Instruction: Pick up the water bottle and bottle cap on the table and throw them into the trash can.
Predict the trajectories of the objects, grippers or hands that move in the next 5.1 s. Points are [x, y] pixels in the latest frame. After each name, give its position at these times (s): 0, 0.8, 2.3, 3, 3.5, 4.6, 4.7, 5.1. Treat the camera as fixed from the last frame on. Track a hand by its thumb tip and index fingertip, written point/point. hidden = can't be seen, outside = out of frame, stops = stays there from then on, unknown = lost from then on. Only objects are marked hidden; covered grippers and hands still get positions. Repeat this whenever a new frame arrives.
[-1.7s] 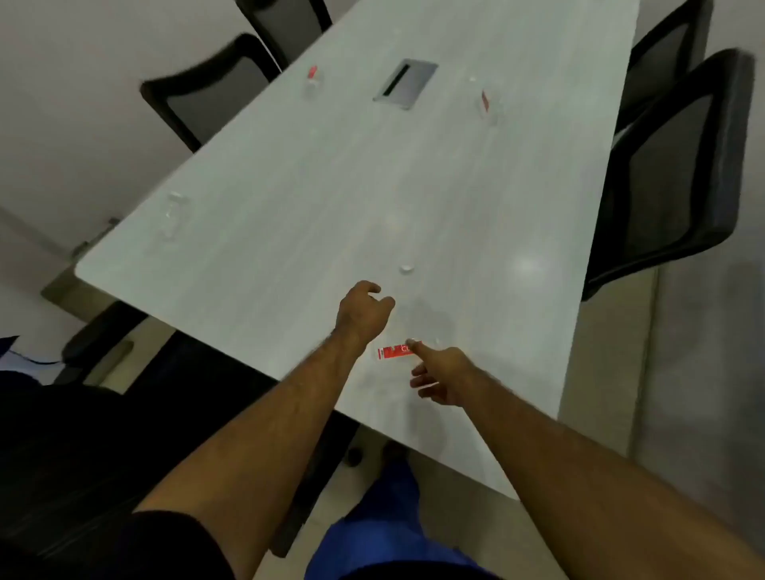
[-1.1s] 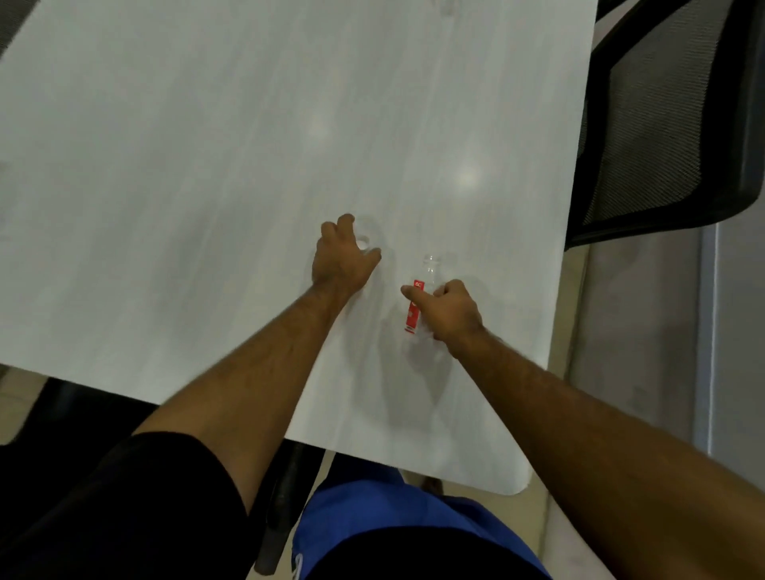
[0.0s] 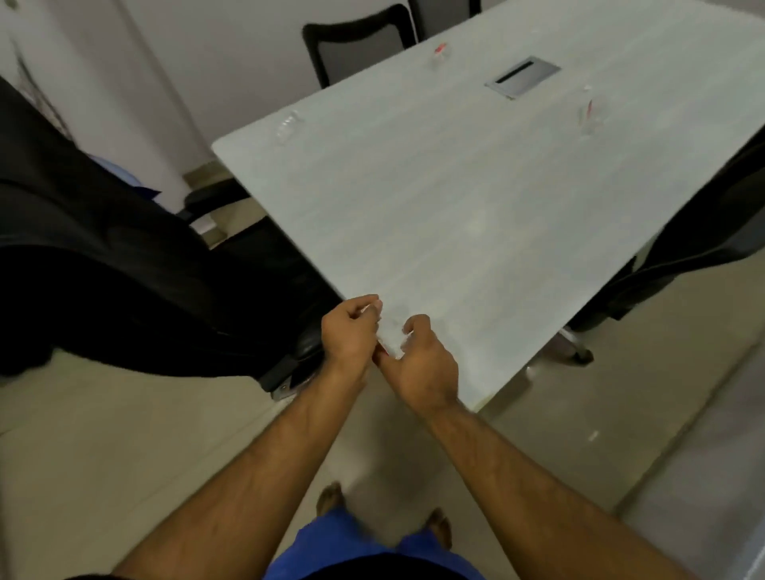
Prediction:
clear water bottle with red label: [393, 338] outside [38, 137] [169, 116] [206, 119] outside outside outside
white bottle cap: [377, 306] outside [62, 119] [195, 110] [231, 124] outside outside outside
clear water bottle with red label: [288, 126] [288, 126] [288, 126] [288, 126] [288, 130] outside outside outside
left hand: [366, 310]/[368, 304] outside [43, 108]/[45, 105] [227, 98]/[233, 106] [267, 124]/[277, 132] outside outside outside
right hand: [363, 350]/[395, 336] outside [37, 121]/[44, 136] [174, 106]/[181, 119] [212, 114]/[215, 126] outside outside outside

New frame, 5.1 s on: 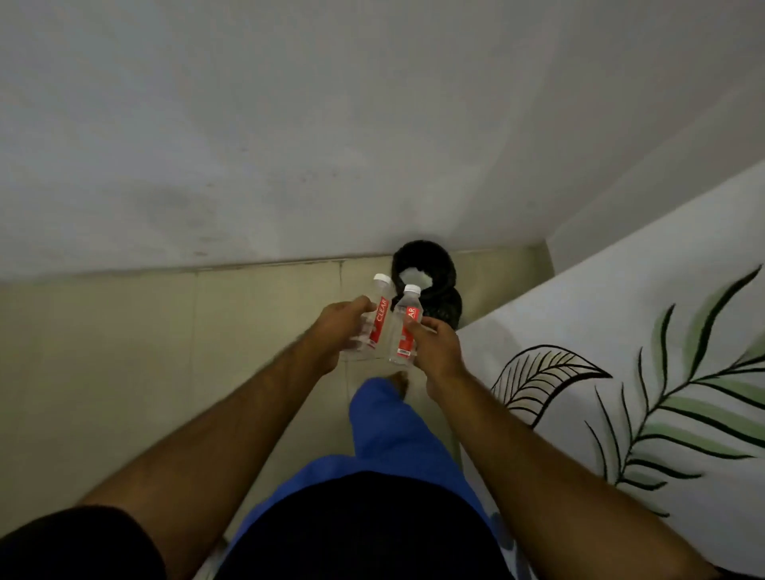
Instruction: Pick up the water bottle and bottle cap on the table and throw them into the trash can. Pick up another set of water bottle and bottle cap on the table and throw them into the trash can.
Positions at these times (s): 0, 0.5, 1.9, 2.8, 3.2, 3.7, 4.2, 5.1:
clear water bottle with red label: [406, 326] [441, 267] hidden hidden hidden hidden hidden hidden
white bottle cap: [412, 289] [453, 247] hidden hidden hidden hidden hidden hidden
clear water bottle with red label: [373, 318] [427, 256] hidden hidden hidden hidden hidden hidden
left hand: [373, 305]/[377, 313] [432, 243]/[429, 250] [459, 300]/[468, 303] unknown
right hand: [407, 320]/[413, 320] [441, 263]/[440, 264] [457, 326]/[455, 322] unknown

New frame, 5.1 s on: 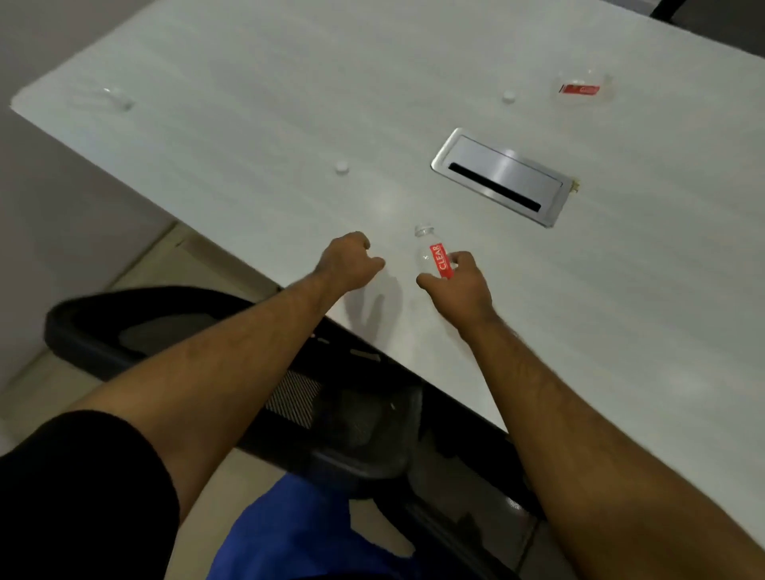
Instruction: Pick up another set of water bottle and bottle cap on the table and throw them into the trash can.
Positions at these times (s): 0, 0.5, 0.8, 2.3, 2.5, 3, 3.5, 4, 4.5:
clear water bottle with red label: [435, 257] [376, 208] [355, 224] outside outside [67, 88] [97, 122] [70, 347] outside
white bottle cap: [342, 167] [336, 178] [333, 184] outside outside [70, 48] [114, 84] [79, 305] outside
clear water bottle with red label: [103, 98] [103, 98] [103, 98] [103, 98] [100, 95] [94, 89] [110, 117] [124, 278] outside
left hand: [377, 254]/[359, 238] [349, 170]/[343, 162] [334, 191]/[339, 183] outside outside [65, 75]/[72, 52] [75, 77]/[91, 95] [9, 273]/[62, 288] outside
right hand: [410, 271]/[438, 256] [362, 193]/[386, 206] [336, 211]/[365, 219] outside outside [56, 54]/[69, 83] [97, 100]/[92, 111] [39, 354]/[63, 342] outside

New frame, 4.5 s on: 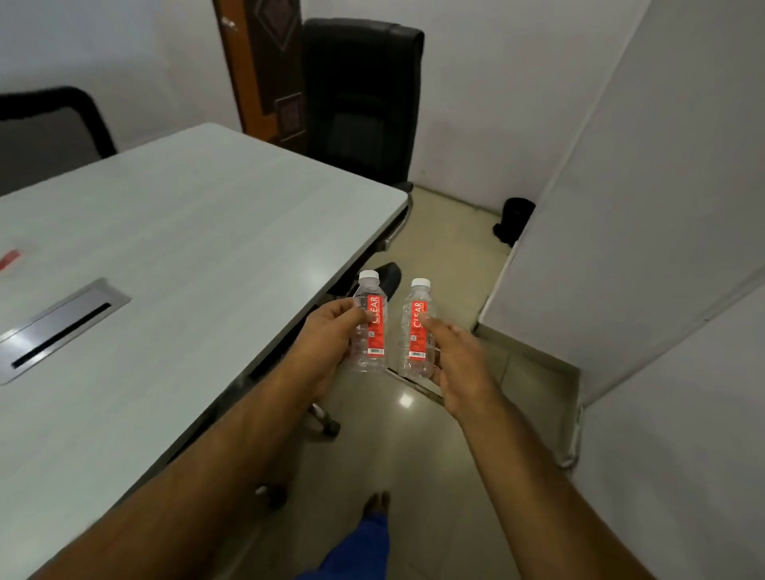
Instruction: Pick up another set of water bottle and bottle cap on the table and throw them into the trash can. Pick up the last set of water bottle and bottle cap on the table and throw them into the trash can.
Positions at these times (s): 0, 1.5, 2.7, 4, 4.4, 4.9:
clear water bottle with red label: [418, 329] [484, 127] [537, 149] hidden hidden hidden
white bottle cap: [421, 283] [486, 115] [546, 148] hidden hidden hidden
clear water bottle with red label: [369, 321] [469, 140] [532, 154] hidden hidden hidden
left hand: [369, 309]/[376, 304] [474, 124]/[474, 125] [538, 143]/[537, 145] [543, 137]/[545, 141] [513, 100]/[513, 103] [420, 38]/[419, 39]
right hand: [420, 316]/[417, 322] [488, 120]/[488, 126] [537, 147]/[536, 149] [543, 137]/[543, 137] [504, 101]/[504, 103] [402, 37]/[402, 39]

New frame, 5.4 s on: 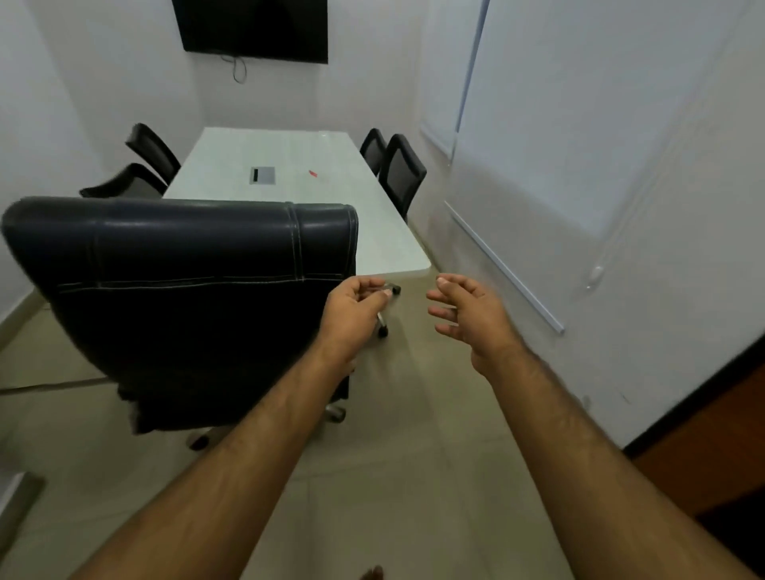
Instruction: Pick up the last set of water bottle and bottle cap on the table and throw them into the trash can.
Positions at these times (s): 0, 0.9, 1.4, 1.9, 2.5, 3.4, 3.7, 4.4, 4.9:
clear water bottle with red label: [313, 175] [313, 175] [313, 175] [313, 175] [313, 175] [313, 175] [319, 171] [322, 154] [339, 135]
white bottle cap: hidden [298, 170] [298, 170] [298, 170] [298, 170] [298, 170] [298, 170] [319, 147] [332, 132]
left hand: [387, 292]/[387, 283] [428, 181]/[424, 179] [406, 153]/[402, 152] [379, 135]/[375, 136] [364, 141]/[355, 144] [337, 178]/[322, 184] [325, 171]/[317, 175] [311, 154]/[310, 154] [335, 128]/[332, 128]
right hand: [440, 281]/[435, 280] [455, 170]/[451, 174] [422, 143]/[419, 148] [387, 125]/[385, 128] [366, 126]/[363, 129] [325, 169]/[317, 172] [325, 165]/[320, 167] [324, 150]/[321, 151] [343, 131]/[337, 131]

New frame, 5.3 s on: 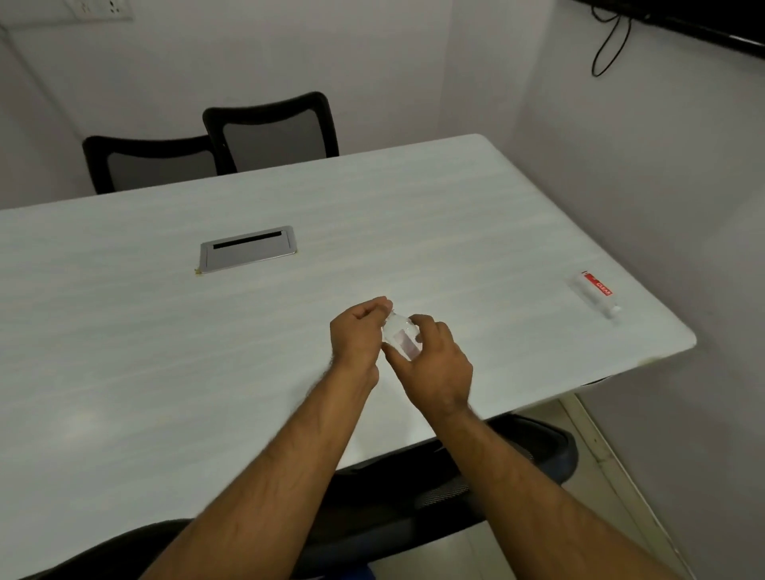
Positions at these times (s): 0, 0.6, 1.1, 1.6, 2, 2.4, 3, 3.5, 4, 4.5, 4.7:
clear water bottle with red label: [404, 338] [459, 328] [601, 310] [641, 319] [608, 315] [473, 313] [32, 396] outside outside outside outside
white bottle cap: [388, 311] [450, 287] [587, 275] [650, 297] [609, 291] [462, 280] outside outside outside outside outside
clear water bottle with red label: [598, 293] [598, 293] [598, 293] [604, 300] [563, 296] [424, 305] outside outside hidden hidden outside
left hand: [388, 305]/[386, 298] [454, 282]/[457, 278] [582, 272]/[590, 269] [602, 292]/[607, 278] [583, 293]/[557, 288] [427, 282]/[418, 292] outside outside unknown
right hand: [386, 339]/[412, 322] [459, 304]/[450, 315] [603, 289]/[566, 303] [652, 304]/[628, 313] [609, 302]/[598, 312] [466, 295]/[459, 313] outside outside outside outside outside

